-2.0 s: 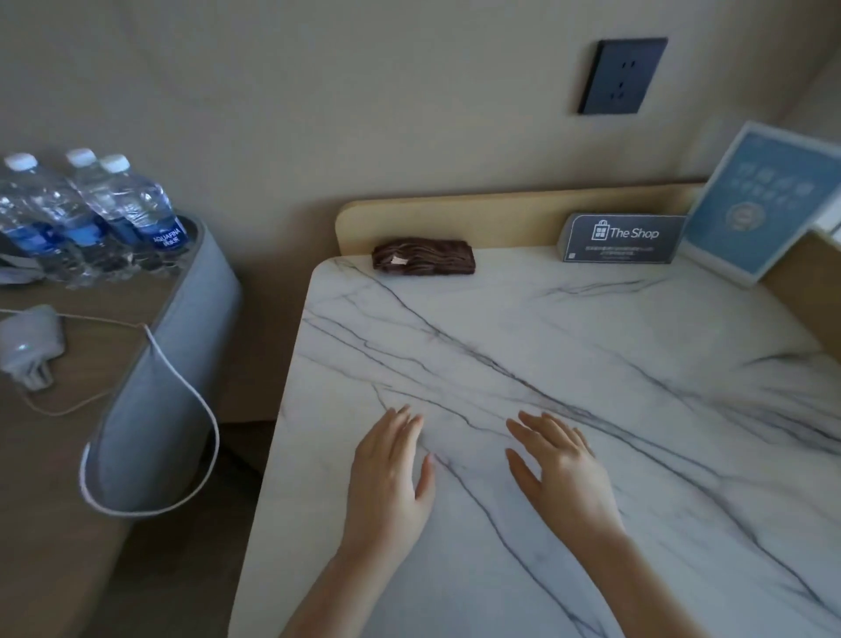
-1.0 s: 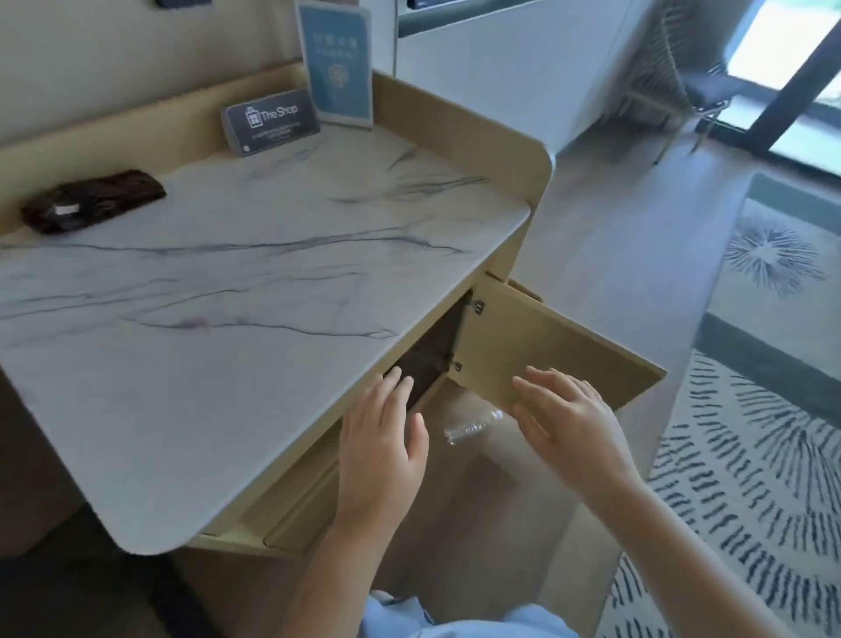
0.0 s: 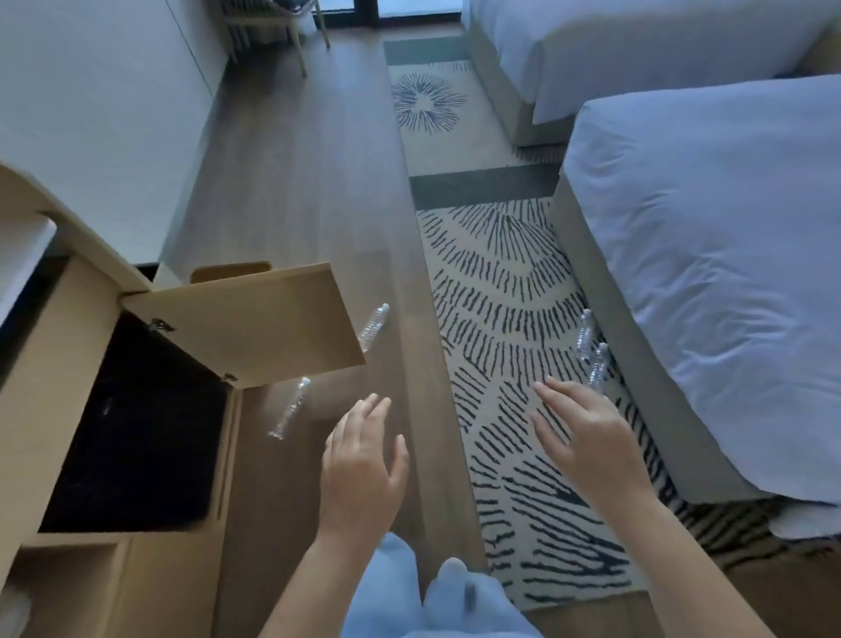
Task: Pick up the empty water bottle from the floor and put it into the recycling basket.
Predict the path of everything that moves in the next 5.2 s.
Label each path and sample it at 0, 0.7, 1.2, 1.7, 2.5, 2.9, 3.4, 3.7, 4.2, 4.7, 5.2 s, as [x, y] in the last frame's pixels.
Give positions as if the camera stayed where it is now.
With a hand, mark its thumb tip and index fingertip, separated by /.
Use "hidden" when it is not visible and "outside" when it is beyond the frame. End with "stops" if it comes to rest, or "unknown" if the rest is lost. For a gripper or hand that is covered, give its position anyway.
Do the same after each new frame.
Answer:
empty clear plastic bottle: [585, 334] [585, 334] [585, 334] [585, 334] [585, 334] [585, 334] [584, 332] [582, 318] [599, 239] [641, 177] [636, 138]
empty clear plastic bottle: [598, 367] [598, 367] [598, 367] [598, 367] [598, 367] [598, 367] [597, 360] [601, 340] [632, 262] [696, 182] [707, 125]
left hand: [394, 448]/[385, 408] [459, 274]/[456, 248] [557, 234]/[557, 213] [596, 248]/[589, 237] [573, 338]/[567, 333] [589, 349]/[576, 339] [586, 349]/[575, 340] [582, 333]/[571, 324] [609, 254]/[586, 251] [645, 194]/[628, 187] [644, 154]/[615, 151]
right hand: [537, 422]/[541, 389] [546, 290]/[557, 270] [647, 258]/[656, 244] [640, 281]/[646, 270] [592, 367]/[603, 364] [587, 375]/[604, 369] [586, 368]/[603, 364] [590, 346]/[608, 343] [618, 273]/[643, 261] [687, 191]/[714, 181] [713, 137]/[740, 108]

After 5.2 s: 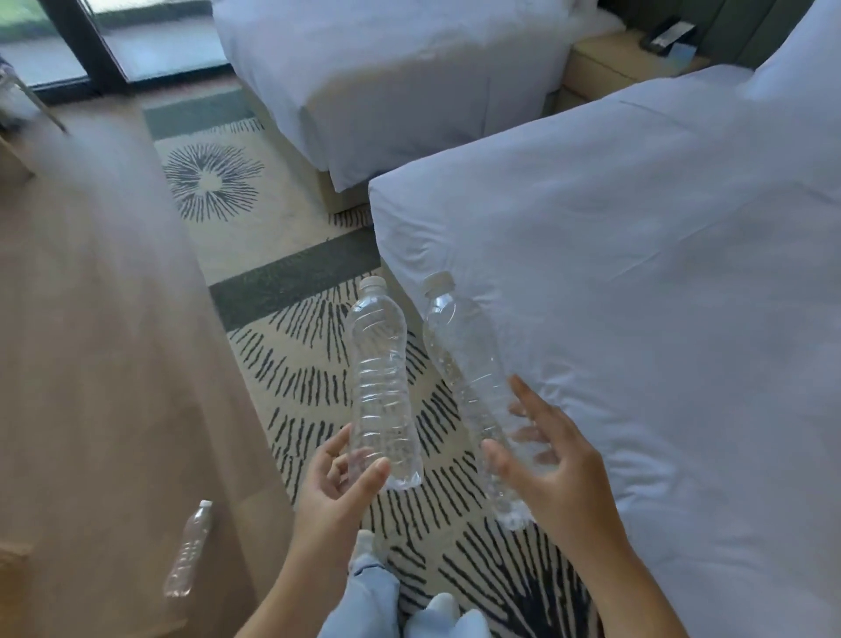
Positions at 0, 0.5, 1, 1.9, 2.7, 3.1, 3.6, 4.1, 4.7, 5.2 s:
empty clear plastic bottle: [382, 388] [234, 321] [72, 260] outside outside outside outside outside outside outside
empty clear plastic bottle: [473, 395] [359, 315] [171, 225] [118, 80] outside outside outside outside outside outside
left hand: [388, 469]/[355, 422] [212, 411]/[191, 363] [27, 303]/[27, 289] outside outside outside outside outside outside outside
right hand: [486, 448]/[513, 368] [344, 360]/[372, 275] [141, 244]/[158, 178] [113, 76]/[115, 53] outside outside outside outside outside outside

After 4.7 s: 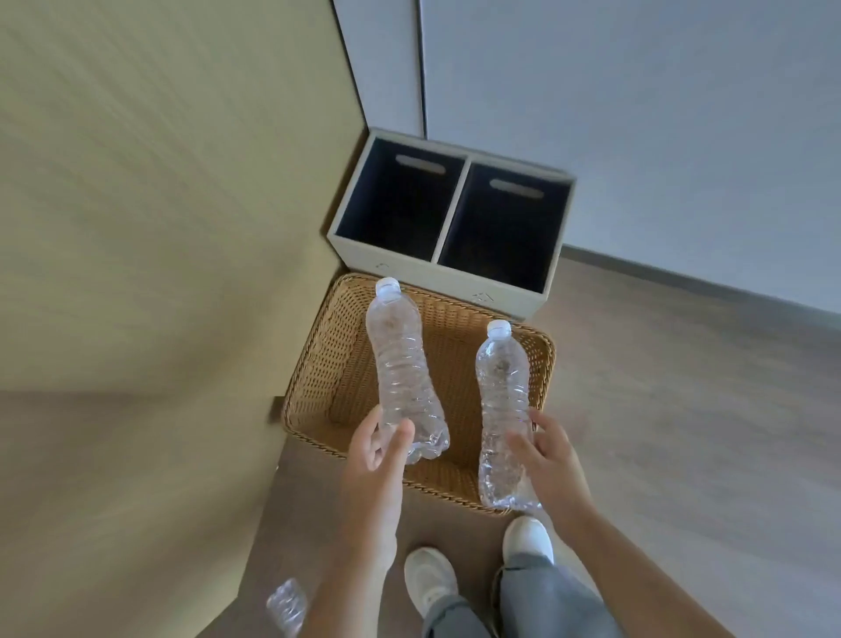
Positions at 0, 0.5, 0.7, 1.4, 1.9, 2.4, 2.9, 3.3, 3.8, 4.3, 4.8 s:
empty clear plastic bottle: [403, 372] [429, 388] stops
empty clear plastic bottle: [503, 414] [481, 418] [480, 415] [467, 404] [461, 421] stops
left hand: [408, 422]/[383, 397] [435, 418]/[415, 403] [438, 419]/[420, 404] [432, 410]/[411, 398] [395, 384]/[384, 365] unknown
right hand: [504, 430]/[518, 407] [477, 429]/[494, 415] [475, 428]/[491, 414] [468, 412]/[488, 400] [478, 369]/[481, 346] outside/[375, 545] unknown

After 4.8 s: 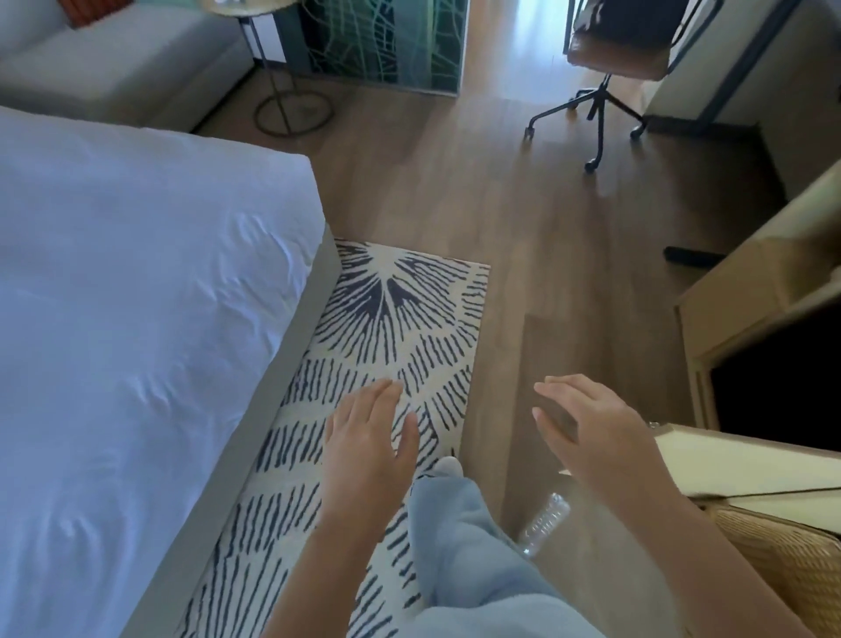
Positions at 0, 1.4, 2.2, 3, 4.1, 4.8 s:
empty clear plastic bottle: hidden [648, 446] [648, 446] [648, 446] [635, 442] [608, 409]
left hand: [405, 419]/[394, 391] [714, 229]/[738, 225] [695, 327]/[714, 327] [647, 425]/[661, 426] [629, 431]/[652, 437] [596, 396]/[619, 403]
right hand: [542, 415]/[540, 394] [752, 292]/[771, 293] [703, 356]/[719, 358] [640, 426]/[647, 430] [622, 432]/[631, 440] [575, 420]/[589, 423]

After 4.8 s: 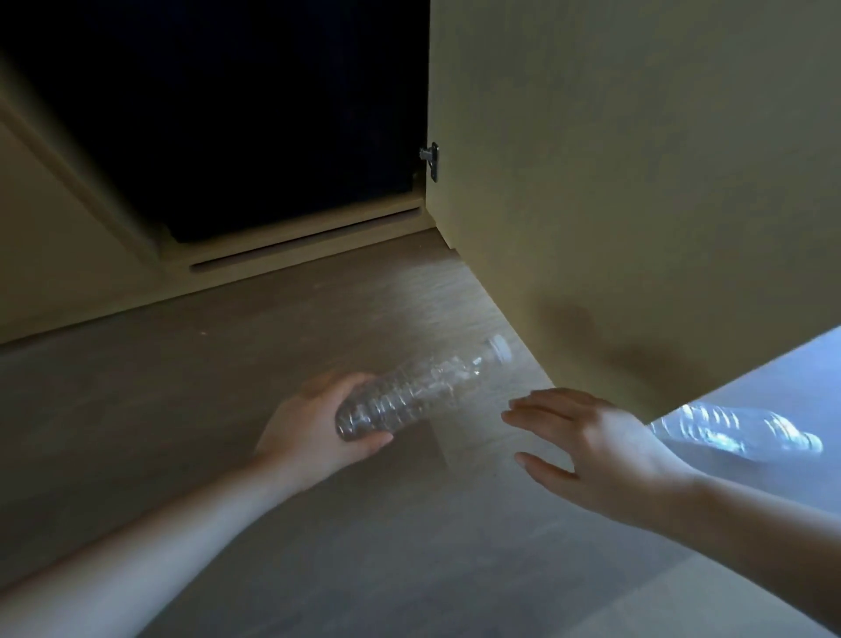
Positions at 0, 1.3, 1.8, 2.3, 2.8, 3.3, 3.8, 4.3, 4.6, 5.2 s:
empty clear plastic bottle: [420, 388] [610, 477] [612, 487] outside hidden hidden hidden hidden hidden hidden
empty clear plastic bottle: [733, 431] [701, 422] [699, 465] outside hidden hidden hidden hidden hidden hidden
left hand: [394, 435]/[377, 371] [582, 521]/[555, 455] [584, 529]/[559, 460] outside/[766, 516] unknown
right hand: [522, 464]/[510, 421] [726, 450]/[728, 403] [716, 511]/[725, 450] outside unknown

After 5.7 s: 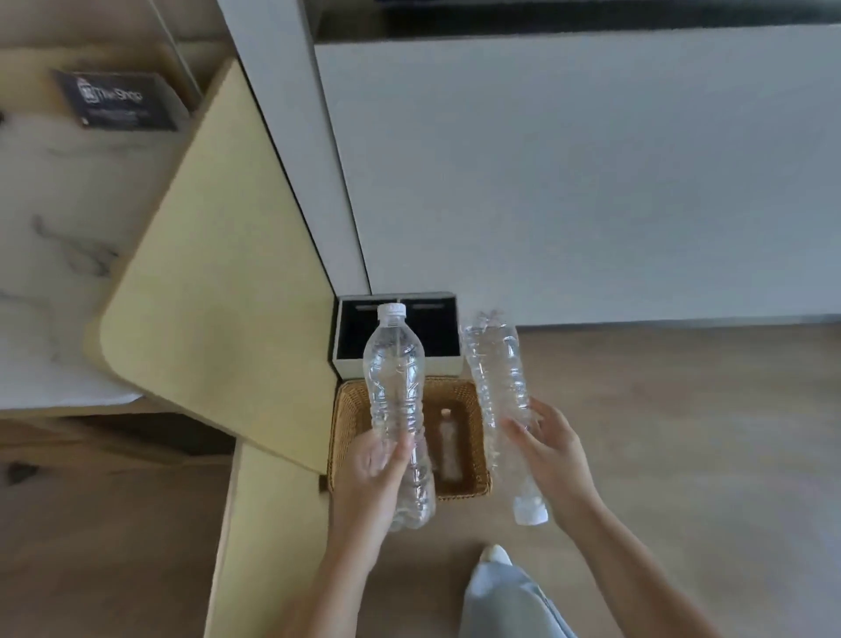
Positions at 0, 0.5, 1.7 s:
empty clear plastic bottle: [397, 414] [405, 395] [375, 445]
empty clear plastic bottle: [505, 410] [462, 403] [396, 450]
left hand: [410, 433]/[405, 441] [418, 404]/[406, 410] [381, 455]/[368, 451]
right hand: [498, 420]/[513, 400] [459, 408]/[468, 399] [394, 454]/[405, 446]

